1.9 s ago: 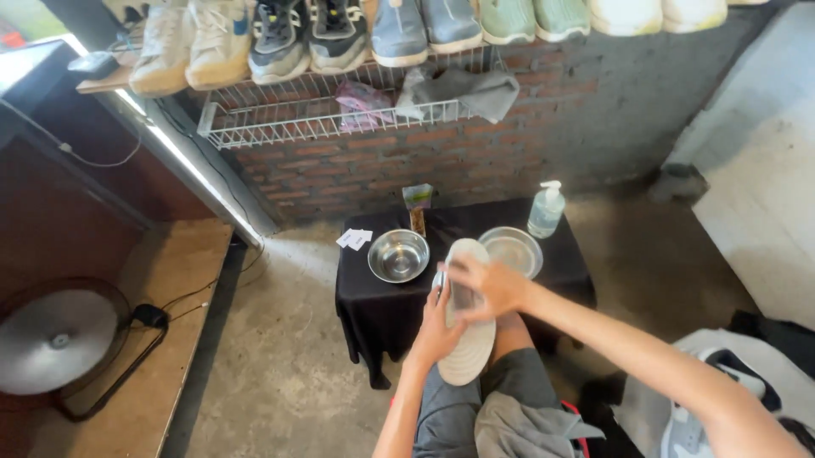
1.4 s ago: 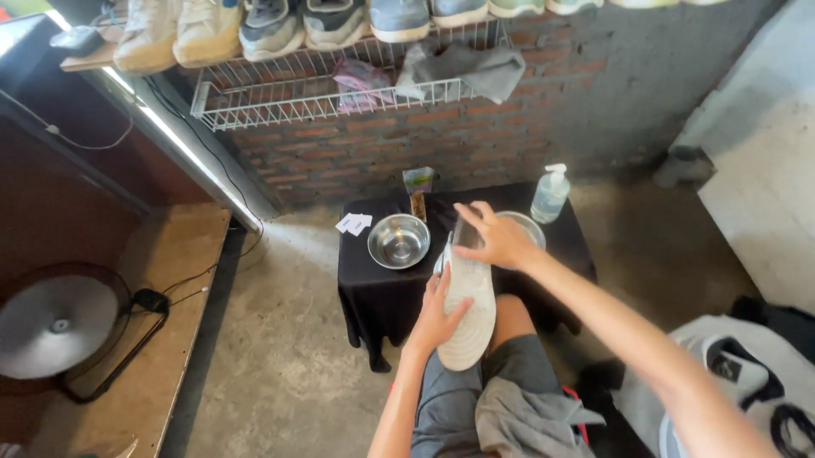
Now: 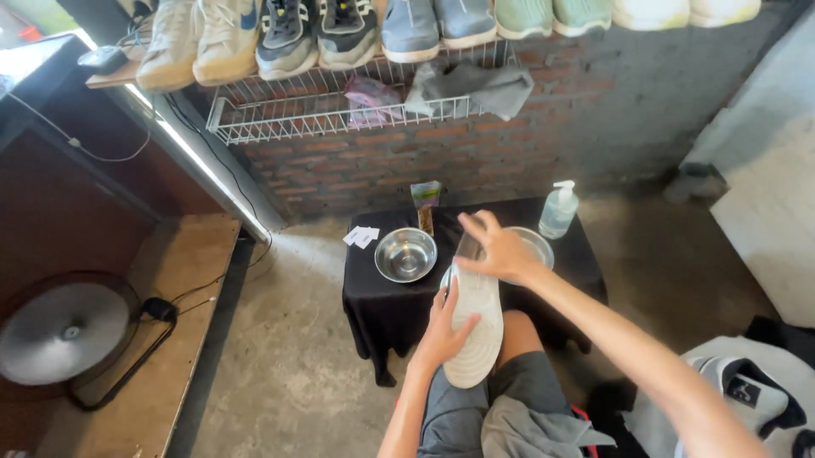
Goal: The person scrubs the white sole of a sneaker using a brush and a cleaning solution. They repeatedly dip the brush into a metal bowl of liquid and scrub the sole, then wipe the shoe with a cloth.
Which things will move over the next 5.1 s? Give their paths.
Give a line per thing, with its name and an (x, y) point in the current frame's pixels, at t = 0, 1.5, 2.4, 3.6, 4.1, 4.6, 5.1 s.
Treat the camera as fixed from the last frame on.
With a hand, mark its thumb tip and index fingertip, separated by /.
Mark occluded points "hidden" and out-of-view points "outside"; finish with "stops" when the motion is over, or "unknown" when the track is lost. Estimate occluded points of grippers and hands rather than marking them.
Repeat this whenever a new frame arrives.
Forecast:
brown scrubbing brush: (471, 242) (473, 286) (493, 281) (490, 274) (484, 231) (464, 263) (489, 239)
right hand: (456, 264)/(458, 218) (466, 319)/(451, 268) (474, 310)/(482, 254) (486, 305)/(475, 253) (469, 250)/(481, 206) (450, 294)/(448, 241) (468, 249)/(496, 218)

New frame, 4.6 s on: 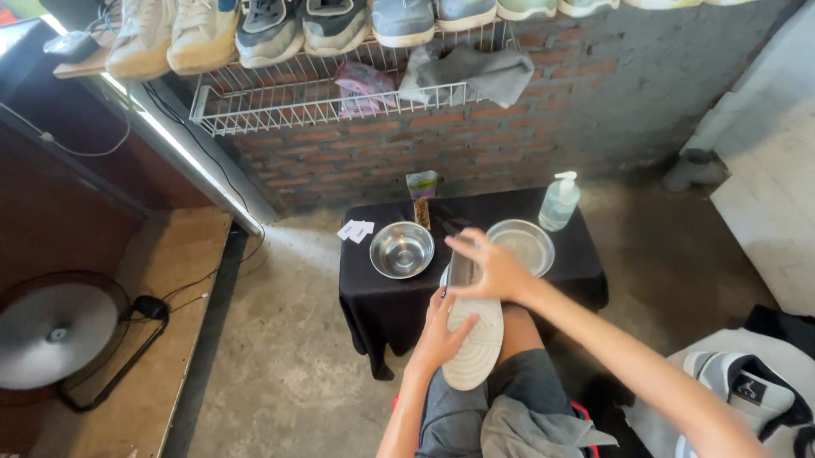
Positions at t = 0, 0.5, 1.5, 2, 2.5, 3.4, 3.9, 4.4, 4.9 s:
brown scrubbing brush: (462, 265) (488, 239) (469, 261) (474, 245) (503, 231) (486, 228) (487, 227) (476, 261) (488, 267)
right hand: (448, 297)/(446, 242) (466, 250)/(496, 217) (443, 271)/(477, 233) (449, 249)/(485, 218) (479, 230)/(519, 212) (461, 231)/(496, 210) (464, 235)/(495, 210) (457, 282)/(473, 231) (469, 286)/(486, 236)

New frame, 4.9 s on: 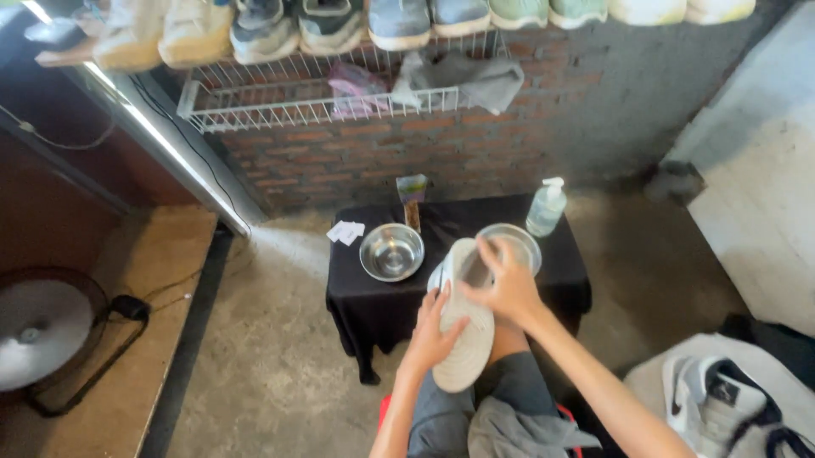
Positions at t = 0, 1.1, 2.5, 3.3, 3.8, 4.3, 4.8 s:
brown scrubbing brush: (479, 267) (487, 260) (565, 261) stops
grey wiping cloth: (522, 431) (522, 431) (522, 431) (469, 300) (498, 325) (470, 323) (476, 248)
left hand: (465, 321)/(448, 285) (466, 318)/(446, 279) (466, 318)/(444, 279) (462, 328)/(431, 276) (469, 321)/(435, 272) (446, 342)/(452, 286) (459, 321)/(434, 281)
right hand: (459, 286)/(477, 236) (474, 287)/(472, 233) (514, 353)/(530, 303) (450, 307)/(462, 290) (493, 310)/(497, 306) (461, 321)/(463, 311) (475, 233)/(480, 218)

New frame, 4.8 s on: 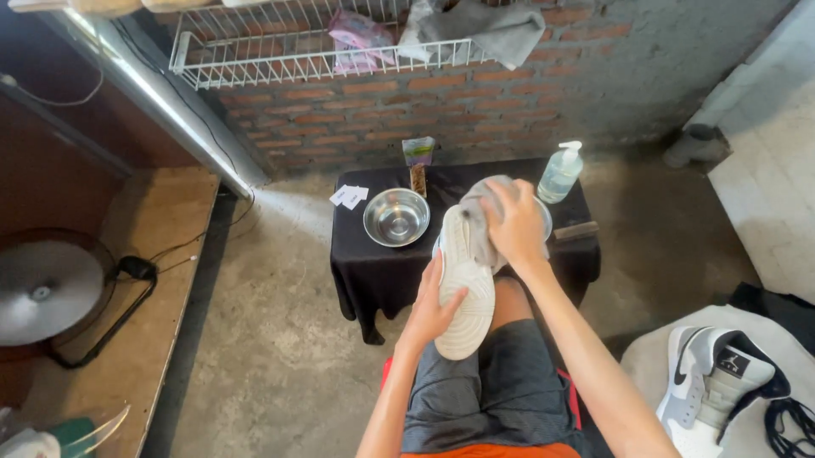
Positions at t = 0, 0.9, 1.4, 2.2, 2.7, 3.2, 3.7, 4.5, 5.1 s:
grey wiping cloth: (484, 216) (478, 248) (464, 276) (463, 283) (478, 226) (506, 252) (510, 297) (504, 253) (497, 239)
left hand: (464, 291)/(439, 249) (456, 202)/(474, 192) (447, 200)/(469, 193) (461, 206)/(453, 182) (465, 209)/(455, 183) (466, 210)/(455, 185) (456, 211)/(447, 187) (471, 215)/(459, 186) (468, 215)/(456, 184)
right hand: (483, 200)/(489, 184) (471, 263)/(472, 243) (462, 301)/(451, 276) (457, 296)/(453, 276) (478, 247)/(475, 214) (499, 244)/(495, 210) (505, 293)/(484, 270) (502, 256)/(489, 220) (496, 237)/(491, 207)

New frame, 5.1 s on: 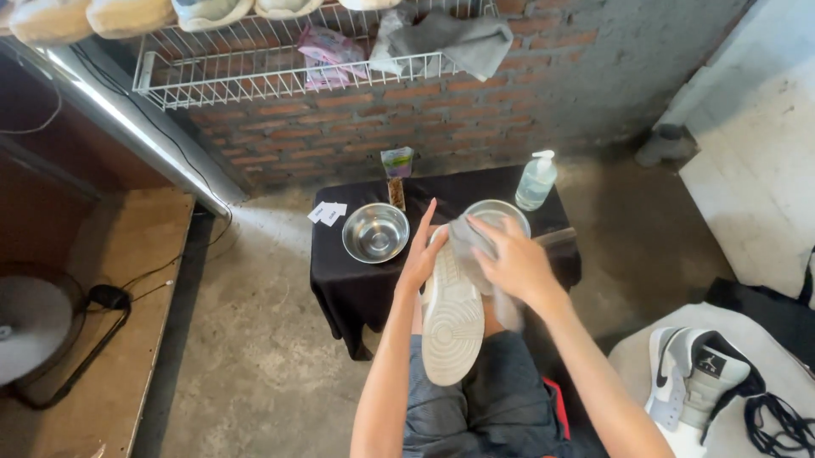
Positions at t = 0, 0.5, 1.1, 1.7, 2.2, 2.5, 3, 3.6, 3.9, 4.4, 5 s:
brown scrubbing brush: (555, 237) (555, 237) (555, 237) (555, 237) (555, 237) (555, 237) (555, 237) (555, 237) (565, 223) (493, 225) (503, 222)
grey wiping cloth: (476, 252) (502, 342) (458, 396) (471, 315) (508, 282) (456, 267) (503, 418) (515, 403) stops
left hand: (446, 229)/(434, 198) (442, 227)/(432, 199) (438, 225)/(428, 199) (438, 225)/(428, 199) (443, 227)/(433, 202) (430, 225)/(421, 202) (439, 228)/(431, 205) (429, 231)/(423, 210) (428, 227)/(429, 204) (433, 230)/(439, 210) (430, 229)/(439, 216)
right hand: (474, 251)/(468, 221) (487, 330)/(485, 312) (472, 394)/(436, 376) (482, 347)/(442, 314) (513, 284)/(495, 251) (468, 291)/(447, 260) (506, 444)/(490, 408) (525, 259)/(572, 220) (540, 240)/(577, 214) (477, 246)/(493, 217) (485, 236)/(506, 215)

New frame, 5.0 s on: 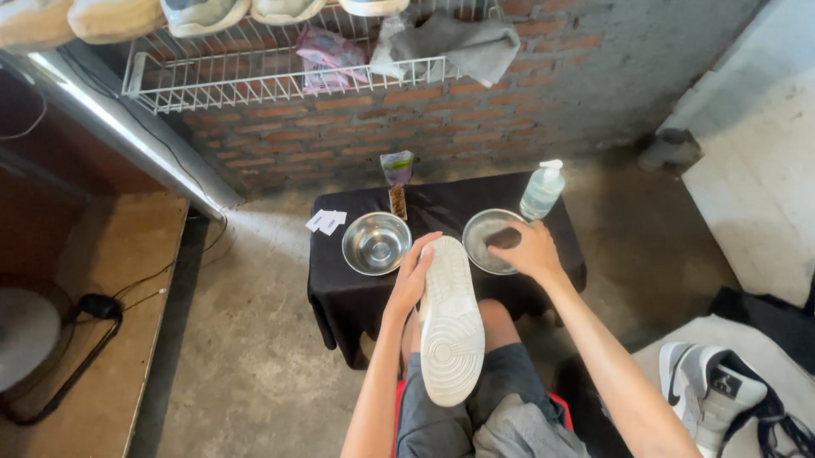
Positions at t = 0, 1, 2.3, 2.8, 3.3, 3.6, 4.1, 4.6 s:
brown scrubbing brush: (507, 238) (511, 239) (473, 284) (487, 238) (474, 249) (470, 257) (461, 265) (465, 262)
left hand: (431, 245)/(441, 231) (440, 250)/(445, 235) (442, 248)/(449, 235) stops
right hand: (487, 249)/(508, 226) (490, 249)/(511, 229) (462, 318)/(467, 273) (472, 267)/(486, 224) (447, 264)/(472, 233) (441, 270)/(469, 244) (432, 279)/(461, 248) (436, 273)/(466, 247)

